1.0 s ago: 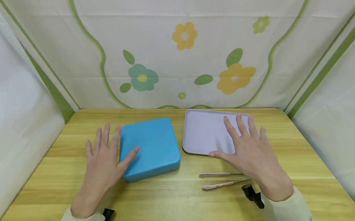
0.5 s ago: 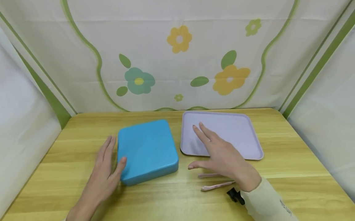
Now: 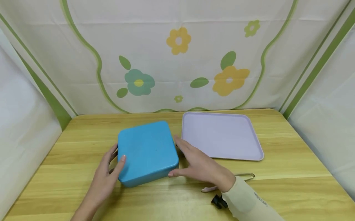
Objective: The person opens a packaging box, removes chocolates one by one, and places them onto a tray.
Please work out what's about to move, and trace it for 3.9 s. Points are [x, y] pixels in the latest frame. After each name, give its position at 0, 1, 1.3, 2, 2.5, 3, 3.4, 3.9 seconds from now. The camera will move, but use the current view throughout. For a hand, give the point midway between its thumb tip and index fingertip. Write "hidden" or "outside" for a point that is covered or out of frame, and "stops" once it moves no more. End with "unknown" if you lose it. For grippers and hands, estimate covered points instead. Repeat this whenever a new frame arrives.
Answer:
left hand: [119, 149] [123, 162] [125, 161] [124, 161] [123, 162] [121, 159] [117, 147] [112, 130]
right hand: [170, 155] [171, 154] [171, 155] [170, 154] [170, 155] [169, 155] [166, 144] [163, 126]

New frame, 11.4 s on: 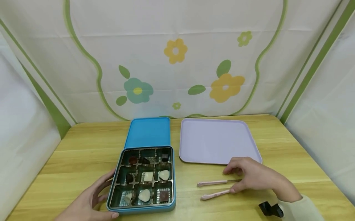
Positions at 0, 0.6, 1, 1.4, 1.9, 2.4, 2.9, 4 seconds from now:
pink-tipped metal tongs: [226, 187] [227, 187] [224, 183] [220, 171] [206, 152] [188, 150] [176, 152] [179, 149]
right hand: [227, 185] [230, 193] [227, 187] [222, 176] [209, 156] [189, 154] [177, 155] [180, 151]

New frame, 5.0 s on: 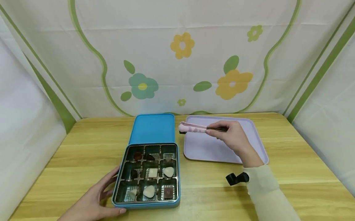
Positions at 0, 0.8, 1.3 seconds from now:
pink-tipped metal tongs: [205, 129] [212, 127] [211, 126]
dark square chocolate: [183, 132] [195, 125] [194, 124]
right hand: [207, 131] [215, 127] [213, 126]

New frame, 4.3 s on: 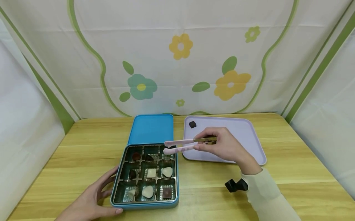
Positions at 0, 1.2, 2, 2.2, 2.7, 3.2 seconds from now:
pink-tipped metal tongs: [194, 144] [180, 162] [185, 161] [184, 160] [186, 159] [190, 153]
white heart-shaped chocolate: [168, 172] [168, 172] [167, 172] [166, 171] [166, 170] [166, 163]
right hand: [195, 147] [180, 166] [184, 164] [184, 164] [187, 162] [191, 154]

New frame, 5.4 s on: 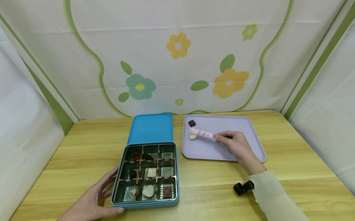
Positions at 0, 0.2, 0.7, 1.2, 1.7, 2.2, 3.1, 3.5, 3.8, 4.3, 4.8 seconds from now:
pink-tipped metal tongs: [214, 136] [214, 136] [214, 136] [214, 135] [211, 133] [207, 135] [194, 172] [182, 177] [179, 177] [186, 170] [189, 159]
brown square chocolate: [168, 192] [168, 192] [168, 192] [168, 192] [168, 192] [168, 192] [168, 192] [168, 192] [168, 192] [166, 191] [163, 178]
right hand: [216, 137] [215, 136] [216, 137] [216, 135] [213, 134] [209, 137] [194, 174] [181, 181] [178, 181] [186, 175] [190, 161]

